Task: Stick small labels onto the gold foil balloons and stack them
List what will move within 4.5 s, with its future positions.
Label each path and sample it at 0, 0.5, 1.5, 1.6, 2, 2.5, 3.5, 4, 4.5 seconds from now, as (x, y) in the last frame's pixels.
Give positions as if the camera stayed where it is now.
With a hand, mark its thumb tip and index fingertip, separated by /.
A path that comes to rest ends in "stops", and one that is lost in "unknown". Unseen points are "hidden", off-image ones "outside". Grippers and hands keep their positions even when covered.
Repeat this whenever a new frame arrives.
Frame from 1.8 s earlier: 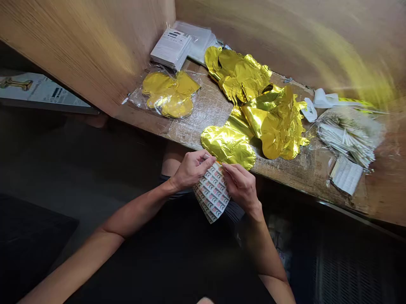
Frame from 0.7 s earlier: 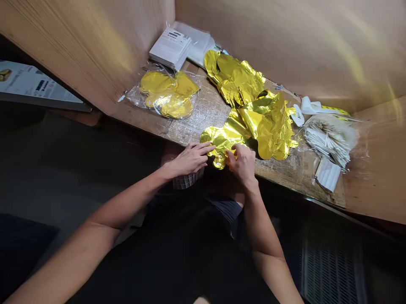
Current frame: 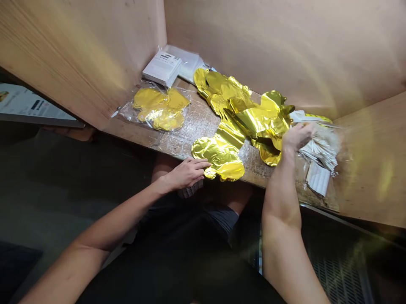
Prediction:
sheet of small labels: (191, 189) (193, 182) (207, 178) (208, 178) (205, 182) (192, 181) (192, 183) (198, 181) (198, 179)
gold foil balloon: (220, 154) (220, 154) (220, 154) (220, 154) (220, 154) (221, 146) (218, 147) (217, 149) (264, 127)
left hand: (261, 178)/(263, 179) (269, 171)/(265, 173) (272, 167)/(269, 172) (272, 165)/(266, 173) (271, 167)/(268, 172) (260, 170)/(263, 171) (259, 171)/(260, 173) (265, 171)/(267, 170) (269, 167)/(267, 165)
right hand: (363, 117)/(353, 121) (283, 141)/(283, 129) (280, 172)/(275, 171) (281, 173)/(275, 170) (277, 177)/(273, 175) (273, 160)/(272, 161) (280, 158)/(284, 160) (289, 146)/(294, 153) (271, 175)/(273, 164)

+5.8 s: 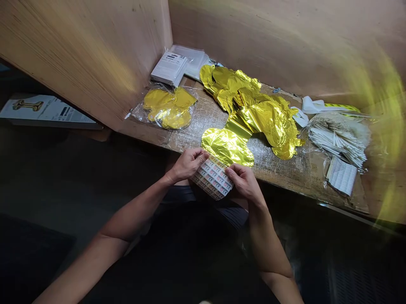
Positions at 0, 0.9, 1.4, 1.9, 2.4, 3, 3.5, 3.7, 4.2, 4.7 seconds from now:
sheet of small labels: (213, 178) (208, 183) (211, 184) (215, 184) (213, 189) (209, 189) (199, 188) (198, 187) (206, 184) (211, 183)
gold foil balloon: (229, 144) (226, 145) (226, 144) (268, 126) (264, 124) (264, 124) (264, 124) (264, 124) (264, 124) hidden
gold foil balloon: hidden hidden hidden (226, 148) (226, 148) (226, 148) (227, 145) (227, 145) (226, 151) (269, 118)
left hand: (269, 157)/(264, 164) (268, 168)/(266, 172) (267, 166)/(268, 169) (271, 161)/(273, 163) (271, 160)/(267, 170) (273, 168)/(270, 172) (268, 172)/(268, 173) (267, 172)/(267, 173) (270, 172)/(268, 175) (268, 167)/(267, 169)
right hand: (284, 171)/(287, 180) (286, 157)/(287, 162) (285, 155)/(290, 160) (343, 122)/(336, 126) (275, 161)/(272, 165) (274, 164)/(272, 168) (280, 155)/(286, 163) (282, 155)/(289, 159) (290, 150)/(299, 157) (340, 118)/(331, 133)

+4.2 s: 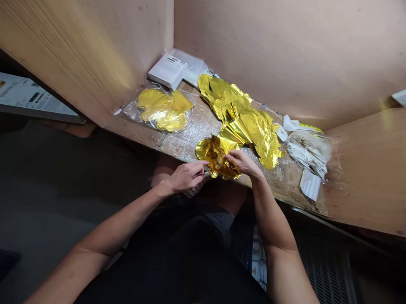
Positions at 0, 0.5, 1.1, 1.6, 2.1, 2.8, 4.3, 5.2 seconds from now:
sheet of small labels: (195, 188) (201, 187) (205, 185) (201, 195) (186, 191) (198, 191) (202, 190) (188, 191)
gold foil balloon: (220, 155) (265, 125) (264, 133) (264, 133) (264, 133) hidden hidden hidden
gold foil balloon: hidden (222, 152) (222, 152) (222, 152) (220, 149) (251, 134) (264, 130) (264, 130)
left hand: (263, 178)/(261, 181) (262, 173)/(260, 175) (263, 168)/(260, 171) (263, 166)/(260, 171) (259, 176)/(263, 172) (266, 175)/(270, 170) (261, 170)/(253, 169) (258, 178)/(258, 179)
right hand: (284, 158)/(291, 164) (328, 133)/(320, 145) (273, 176)/(267, 174) (272, 180)/(269, 180) (275, 163)/(276, 165) (320, 137)/(318, 145) (276, 178)/(272, 179) (274, 166)/(272, 167)

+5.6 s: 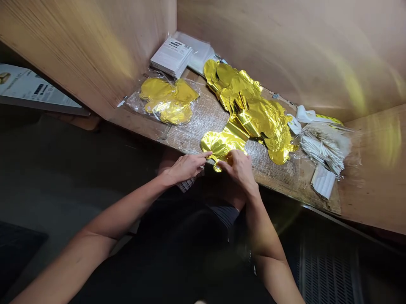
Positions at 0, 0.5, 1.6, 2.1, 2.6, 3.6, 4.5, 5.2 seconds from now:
sheet of small labels: (187, 183) (204, 184) (204, 188) (204, 187) (208, 185) (208, 187) (202, 183) (207, 187)
gold foil balloon: (225, 144) hidden (274, 125) stops
left hand: (260, 170)/(260, 171) (271, 174)/(267, 173) (268, 166)/(266, 165) (269, 164)/(264, 164) (269, 168)/(266, 165) (269, 166)/(266, 166) (265, 165)/(265, 167) (268, 175)/(270, 178)

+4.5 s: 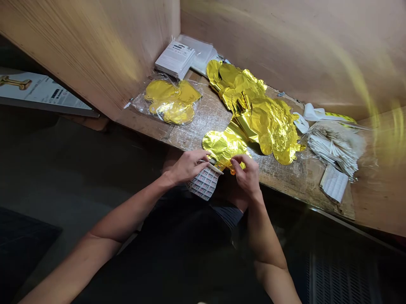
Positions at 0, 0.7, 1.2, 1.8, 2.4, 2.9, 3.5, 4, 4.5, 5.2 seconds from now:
sheet of small labels: (205, 182) (210, 185) (211, 180) (212, 175) (212, 171) (207, 176) (203, 177) (206, 177) (203, 185) (208, 181)
gold foil balloon: (227, 146) (225, 144) (241, 138) (262, 130) (262, 130) (262, 130) (262, 130) (262, 130) (262, 130) hidden
gold foil balloon: hidden hidden (228, 144) (228, 144) (228, 144) (228, 144) (226, 144) (224, 141) (223, 141) (268, 117)
left hand: (266, 165)/(267, 167) (270, 175)/(271, 178) (272, 163)/(269, 162) (271, 162)/(264, 164) (269, 160)/(263, 162) (265, 156)/(261, 163) (265, 163)/(264, 167) (268, 165)/(272, 156) (273, 176)/(279, 173) (275, 168)/(276, 166)

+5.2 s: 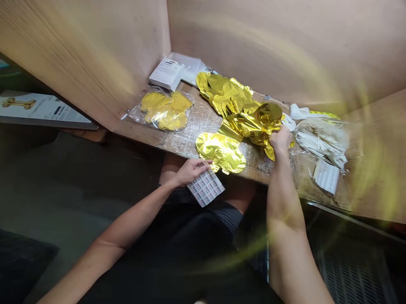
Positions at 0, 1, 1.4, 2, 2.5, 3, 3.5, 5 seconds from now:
sheet of small labels: (206, 186) (197, 185) (196, 185) (205, 187) (207, 180) (205, 184) (205, 185) (203, 189)
gold foil balloon: (221, 150) (221, 149) (222, 149) (249, 137) (249, 133) stops
left hand: (269, 170)/(271, 168) (262, 171)/(262, 173) (260, 170)/(262, 171) (269, 172)/(271, 173) (263, 159)/(260, 164) (264, 162)/(262, 166) (263, 161)/(262, 166) (270, 175)/(271, 178)
right hand: (331, 120)/(325, 129) (277, 161)/(277, 165) (277, 161)/(281, 163) (321, 132)/(320, 138) (274, 167)/(270, 168) (271, 169)/(273, 172) (272, 168)/(269, 169) (283, 152)/(289, 160)

